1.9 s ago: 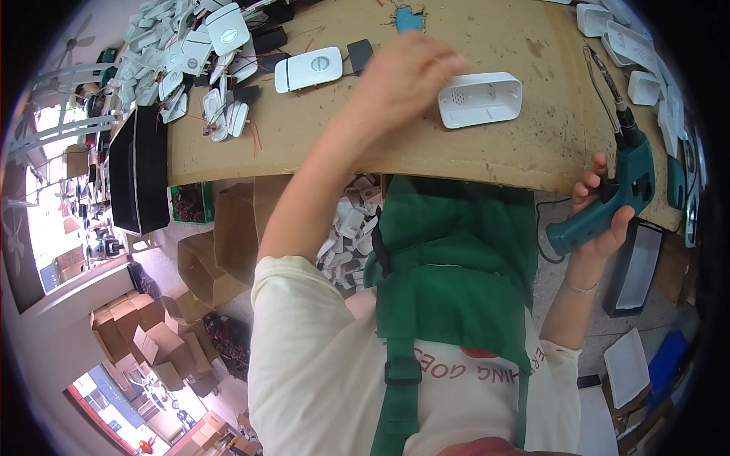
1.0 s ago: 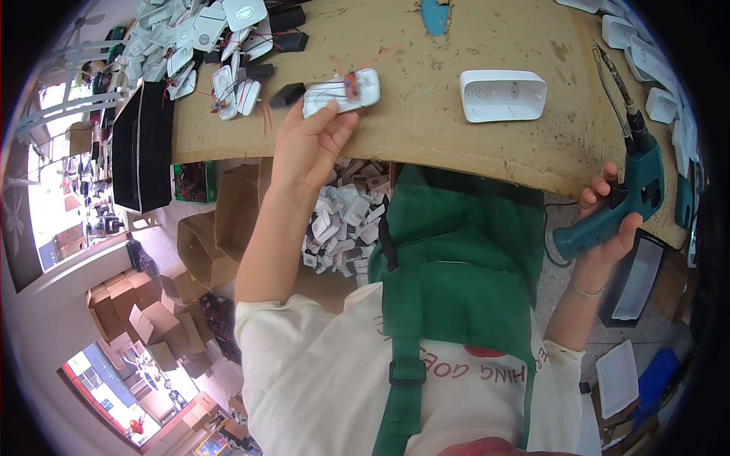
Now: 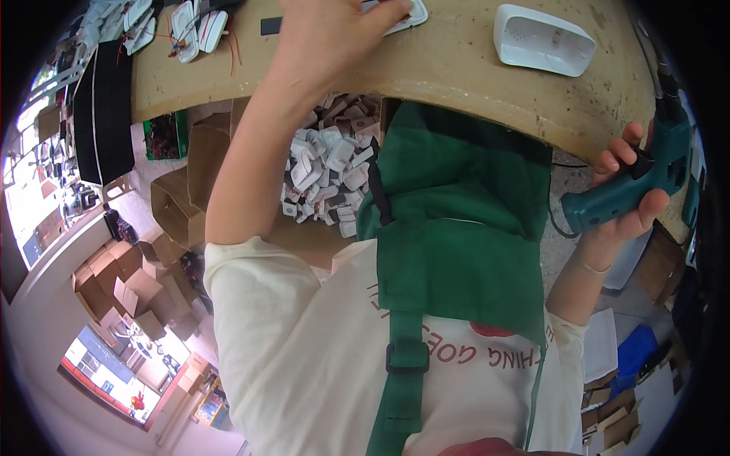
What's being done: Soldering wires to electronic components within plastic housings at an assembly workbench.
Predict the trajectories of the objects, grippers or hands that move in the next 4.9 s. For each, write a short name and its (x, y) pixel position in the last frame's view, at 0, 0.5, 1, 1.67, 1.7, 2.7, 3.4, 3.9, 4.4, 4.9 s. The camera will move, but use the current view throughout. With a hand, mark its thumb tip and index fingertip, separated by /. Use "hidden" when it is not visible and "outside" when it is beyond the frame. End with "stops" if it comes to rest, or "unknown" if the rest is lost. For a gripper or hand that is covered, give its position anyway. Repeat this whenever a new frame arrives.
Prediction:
teal soldering gun: (659, 165) (653, 147) (631, 119) (638, 122) (640, 123) (636, 196) (638, 186) stops
white hollow plastic housing: (544, 41) (544, 41) (567, 48) (587, 46) (592, 48) (571, 48) (568, 50) (572, 52) (573, 53) (581, 55)
white cover with circuit board, wires and black box: (390, 14) (376, 33) (419, 20) (509, 86) (510, 86) (548, 101) stops
left hand: (413, 9)/(401, 1) outside outside (571, 95)/(581, 89) (570, 93)/(582, 87) (567, 42)/(576, 39) (559, 36)/(563, 36) (569, 40)/(570, 39) (572, 41)/(572, 41) (591, 45)/(594, 45)
right hand: (664, 221)/(650, 128) (660, 176)/(638, 98) (640, 133)/(622, 84) (659, 158)/(640, 71) (661, 167)/(645, 81) (598, 222)/(617, 194) (598, 208)/(615, 188) (599, 207)/(614, 192) (599, 211)/(614, 201) (594, 210)/(614, 199)

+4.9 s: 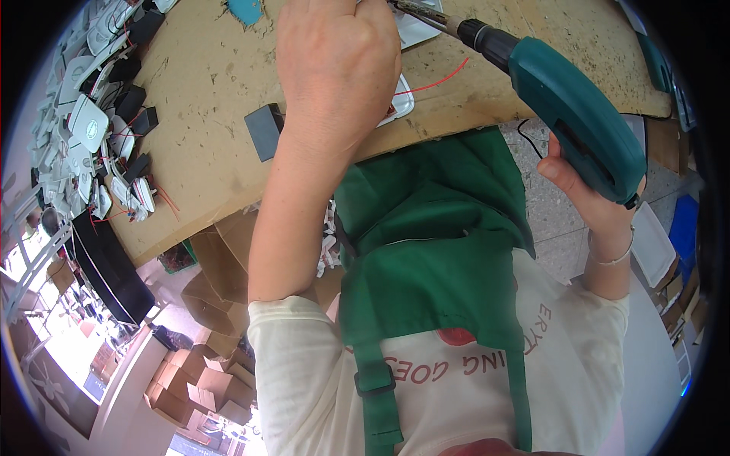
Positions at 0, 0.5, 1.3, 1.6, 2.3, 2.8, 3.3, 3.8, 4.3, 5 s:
teal soldering gun: (570, 108) (570, 109) (572, 108) (568, 106) (565, 109) (566, 108) (577, 118) (565, 110) (583, 128) (627, 144)
left hand: outside (392, 5)/(391, 2) (379, 8)/(378, 3) (379, 2)/outside (378, 2)/outside (373, 2)/outside (373, 2)/outside (372, 15)/(370, 12) (378, 14)/(376, 10) (371, 23)/(375, 13)
right hand: (534, 166)/(554, 136) (536, 172)/(558, 137) (536, 171)/(556, 136) (534, 170)/(554, 125) (539, 169)/(559, 96) (539, 170)/(563, 94) (544, 175)/(570, 101) (535, 173)/(560, 97) (546, 189)/(574, 120) (590, 184)/(612, 155)

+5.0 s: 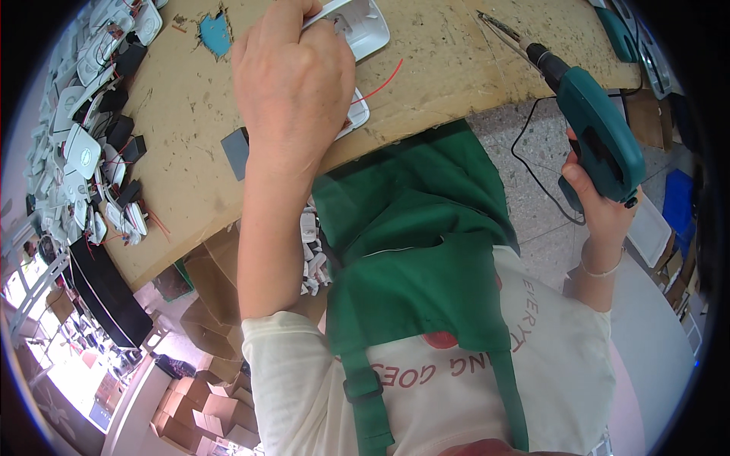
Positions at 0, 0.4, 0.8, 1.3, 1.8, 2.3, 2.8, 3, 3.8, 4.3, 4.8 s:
teal soldering gun: (593, 120) (597, 119) (604, 134) (564, 130) (547, 116) (555, 126) (542, 113) (540, 109) (533, 97) (531, 96) (541, 103)
white hollow plastic housing: (346, 31) (327, 39) (327, 39) (326, 36) (328, 35) (333, 32) (336, 33) (337, 32) (340, 33) stops
left hand: (324, 44)/(326, 34) (370, 94)/(352, 72) (345, 99)/(356, 75) (329, 65)/(326, 53) (322, 66)/(320, 52) (328, 57)/(322, 47) (325, 53)/(320, 44) (326, 52)/(320, 42) (329, 52)/(323, 44) (328, 54)/(325, 46) (329, 56)/(324, 50)
right hand: (561, 166)/(580, 134) (564, 162)/(583, 133) (566, 180)/(580, 136) (525, 190)/(536, 158) (510, 179)/(523, 148) (515, 186)/(526, 152) (505, 179)/(519, 149) (503, 177)/(518, 145) (498, 170)/(518, 136) (499, 171)/(522, 136) (504, 179)/(523, 138)

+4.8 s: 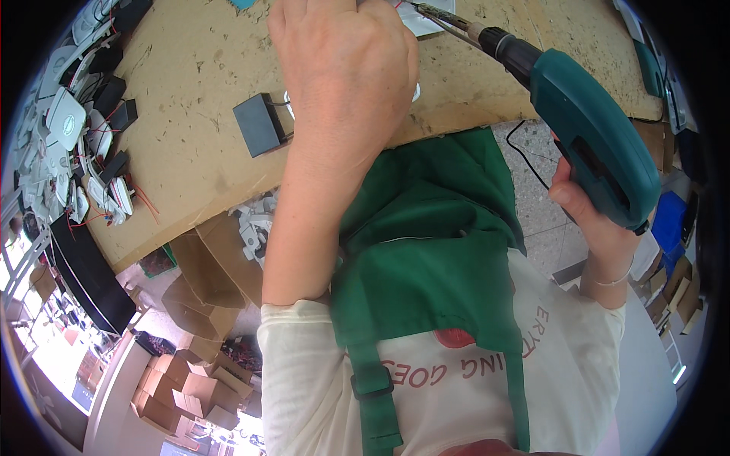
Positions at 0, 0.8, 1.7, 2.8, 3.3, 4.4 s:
teal soldering gun: (589, 125) (583, 118) (583, 121) (629, 160) (619, 168) (589, 137)
left hand: (382, 27)/(379, 19) (383, 24)/(380, 16) (383, 24)/(380, 16) (394, 33)/(398, 13) (410, 24)/(402, 4) (383, 23)/(377, 12)
right hand: (542, 191)/(565, 154) (539, 185)/(561, 153) (537, 187)/(561, 158) (573, 217)/(592, 160) (569, 220)/(587, 168) (541, 194)/(558, 168)

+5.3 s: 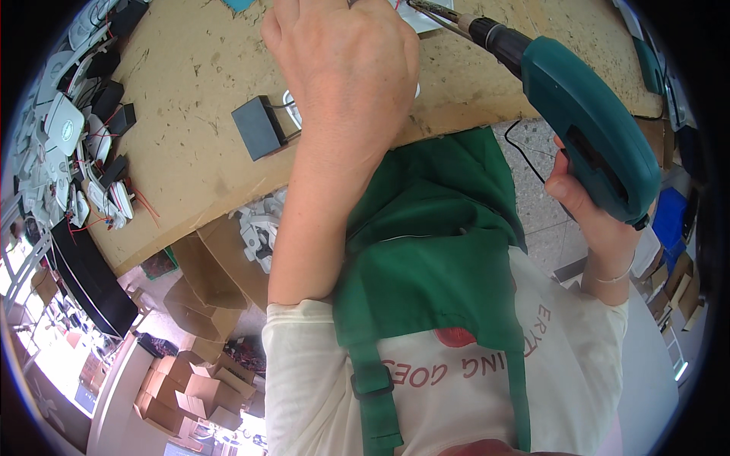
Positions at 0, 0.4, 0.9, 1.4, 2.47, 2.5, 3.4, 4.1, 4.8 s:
teal soldering gun: (585, 116) (583, 122) (581, 122) (589, 125) (589, 116) (590, 116) (589, 117) (593, 122) (616, 144)
right hand: (541, 183)/(564, 152) (540, 185)/(568, 123) (543, 190)/(572, 128) (544, 192)/(570, 161) (546, 189)/(574, 140) (546, 189)/(574, 136) (547, 192)/(577, 135) (545, 193)/(573, 135) (563, 211)/(586, 152)

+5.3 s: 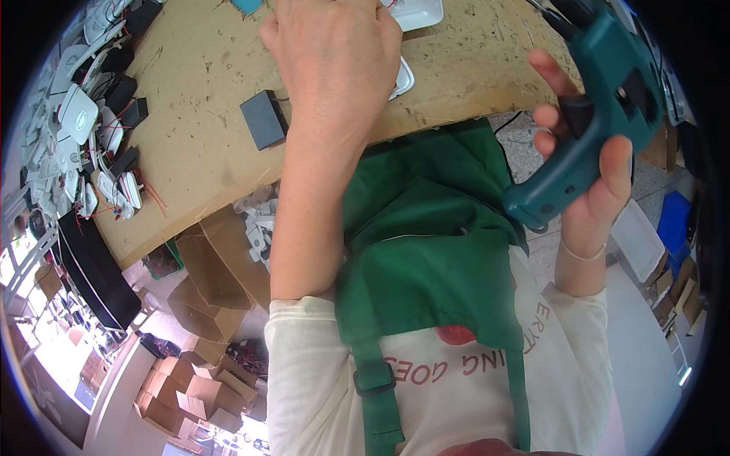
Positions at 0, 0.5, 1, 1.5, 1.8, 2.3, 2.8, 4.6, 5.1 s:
teal soldering gun: (608, 103) (541, 56) (541, 55) (612, 105) (621, 111) (622, 111) (622, 110) outside outside
white hollow plastic housing: (398, 7) (396, 5) (395, 4) outside outside outside outside outside outside
white cover with circuit board, wires and black box: (399, 79) (399, 79) (399, 79) (304, 34) (323, 34) (321, 42) (328, 76) (361, 68) (361, 68)
left hand: (375, 14)/(370, 4) (368, 2)/outside outside outside outside outside (326, 7)/outside (294, 59)/(260, 23) (360, 30)/(320, 8)
right hand: (627, 149)/(562, 56) (570, 27)/(479, 1) (569, 26)/outside (646, 127)/(575, 32) (649, 135)/(593, 48) unknown

